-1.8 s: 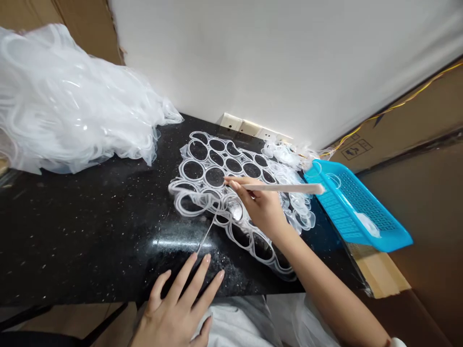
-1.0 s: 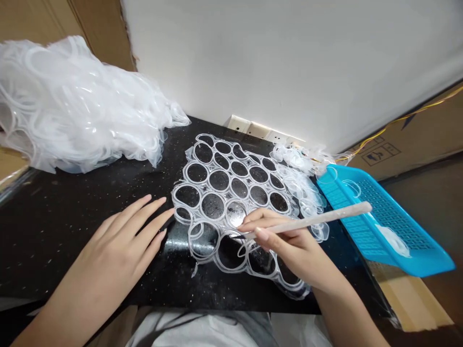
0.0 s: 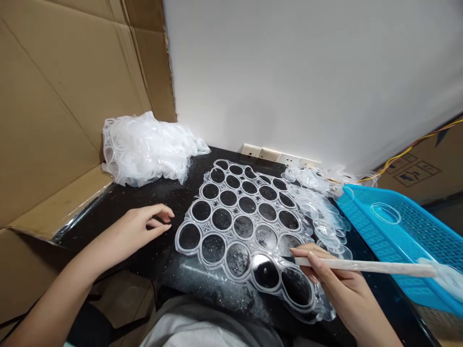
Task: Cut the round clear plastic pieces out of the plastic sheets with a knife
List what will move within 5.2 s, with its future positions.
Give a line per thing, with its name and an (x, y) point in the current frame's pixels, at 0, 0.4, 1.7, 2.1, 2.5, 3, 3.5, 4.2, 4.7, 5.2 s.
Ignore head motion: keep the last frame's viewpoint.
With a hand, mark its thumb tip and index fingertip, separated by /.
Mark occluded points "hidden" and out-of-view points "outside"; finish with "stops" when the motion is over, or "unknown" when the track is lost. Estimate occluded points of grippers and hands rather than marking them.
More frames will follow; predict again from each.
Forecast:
white-handled craft knife: (360, 266) (313, 211) (211, 278) (211, 260) (216, 234) (236, 214) (272, 216) (231, 199) (221, 233) (213, 243)
left hand: (175, 223)/(173, 218) (187, 281)/(197, 259) (197, 300)/(200, 271) (201, 299)/(201, 267) (201, 298)/(202, 265) (200, 295)/(203, 266) (186, 254)/(192, 236) (206, 249)/(201, 224) (205, 242)/(201, 228) (201, 242)/(202, 233)
right hand: (303, 254)/(287, 254) (257, 208)/(246, 200) (194, 255)/(188, 246) (188, 237)/(183, 230) (189, 216)/(186, 209) (205, 222)/(197, 221) (236, 223)/(228, 222) (205, 210)/(203, 216) (204, 222)/(199, 218) (203, 224)/(197, 219)

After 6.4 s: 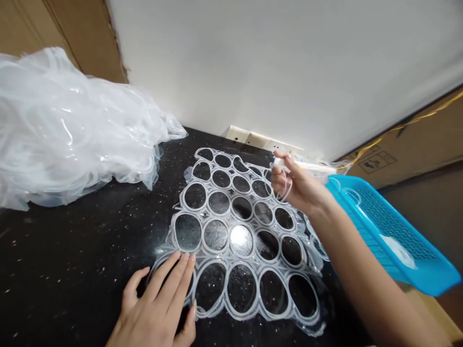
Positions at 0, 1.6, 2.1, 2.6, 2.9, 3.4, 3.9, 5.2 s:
white-handled craft knife: (304, 166) (348, 212) (385, 296) (347, 327) (335, 224) (261, 228) (264, 227) (279, 249)
bunch of thin clear plastic rings: (282, 186) (311, 232) (292, 329) (285, 332) hidden hidden hidden hidden
right hand: (283, 153)/(275, 152) (316, 211)/(292, 215) (358, 296)/(316, 305) outside (294, 220)/(272, 224) (231, 245)/(223, 249) (233, 247)/(227, 247) (238, 257)/(228, 257)

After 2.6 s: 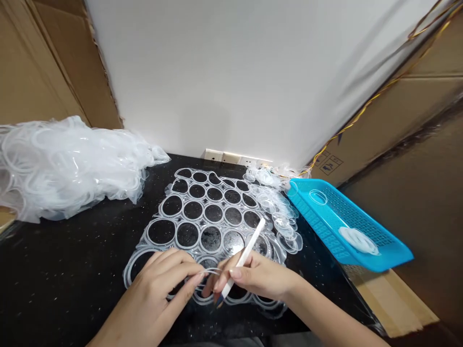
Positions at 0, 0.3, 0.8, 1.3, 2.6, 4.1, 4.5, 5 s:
white-handled craft knife: (241, 261) (253, 205) (216, 220) (220, 220) (228, 234) (228, 263) (214, 276) (240, 169)
bunch of thin clear plastic rings: (210, 277) hidden hidden hidden hidden hidden hidden (220, 169)
left hand: (199, 273)/(206, 283) (196, 277)/(199, 248) (202, 295)/(196, 260) (208, 290)/(199, 257) (204, 289)/(200, 261) (203, 288)/(199, 264) (203, 286)/(200, 262) (200, 294)/(202, 261)
right hand: (230, 274)/(212, 294) (228, 207)/(217, 213) (192, 236)/(187, 240) (196, 239)/(192, 240) (198, 245)/(191, 247) (196, 255)/(189, 250) (192, 247)/(186, 242) (217, 164)/(214, 166)

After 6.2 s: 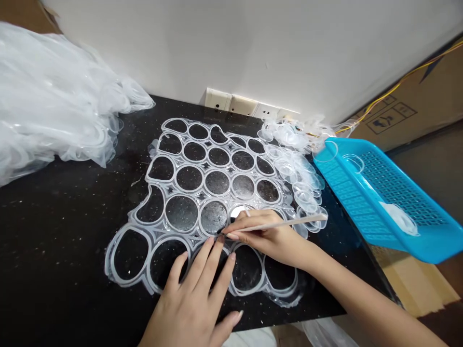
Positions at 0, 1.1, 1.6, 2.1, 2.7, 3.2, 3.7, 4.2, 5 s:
white-handled craft knife: (273, 226) (292, 260) (289, 257) (268, 295) (266, 264) (286, 224) (280, 226) (279, 219) (295, 231)
bunch of thin clear plastic rings: (243, 216) (247, 221) (248, 220) (235, 229) (231, 213) (239, 216) (233, 220) (244, 233) (242, 219)
left hand: (241, 302)/(234, 256) (243, 304)/(233, 259) (241, 304)/(234, 260) (241, 304)/(232, 264) (241, 302)/(236, 258) (241, 303)/(236, 261) (247, 302)/(243, 260) stops
right hand: (233, 235)/(222, 233) (237, 242)/(227, 237) (235, 248)/(223, 241) (231, 251)/(215, 237) (224, 230)/(212, 218) (240, 237)/(227, 234) (238, 239)/(223, 236) (239, 230)/(227, 231) (245, 238)/(230, 232)

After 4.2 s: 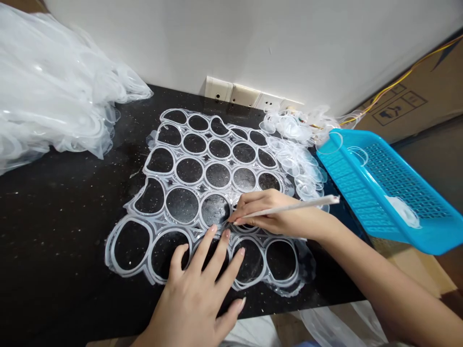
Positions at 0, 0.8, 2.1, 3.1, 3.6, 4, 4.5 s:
white-handled craft knife: (282, 210) (298, 223) (291, 225) (378, 208) (315, 222) (323, 240) (323, 247)
bunch of thin clear plastic rings: (245, 225) (243, 211) (243, 217) (303, 217) (276, 215) stops
right hand: (241, 222)/(229, 223) (247, 230)/(231, 224) (238, 215)/(221, 210) (317, 238)/(291, 224) (270, 234)/(258, 233) (270, 236)/(256, 233) (269, 241)/(254, 233)

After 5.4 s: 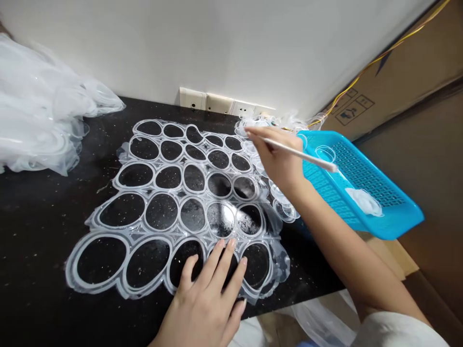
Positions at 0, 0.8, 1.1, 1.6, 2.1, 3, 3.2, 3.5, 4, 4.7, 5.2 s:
white-handled craft knife: (291, 150) (343, 185) (339, 189) (369, 190) (304, 220) (313, 242) (324, 241) (321, 273) (301, 257) (324, 165) (352, 169)
bunch of thin clear plastic rings: hidden (303, 214) (296, 208) (303, 207) hidden hidden hidden hidden hidden (294, 204) (310, 211)
left hand: (248, 294)/(248, 260) (254, 291)/(255, 259) (263, 294)/(264, 264) (276, 298)/(272, 262) (288, 312)/(271, 260) (290, 315)/(270, 263) (289, 318)/(271, 263) (290, 321)/(272, 265) (288, 321)/(272, 266) (259, 311)/(266, 261) (219, 191)/(208, 155)
right hand: (251, 135)/(242, 132) (310, 178)/(289, 180) (317, 179)/(297, 179) (331, 185)/(311, 183) (267, 231)/(255, 233) (265, 239)/(254, 242) (273, 239)/(262, 242) (270, 249)/(253, 239) (272, 219)/(255, 205) (297, 158)/(278, 158) (320, 161)/(290, 158)

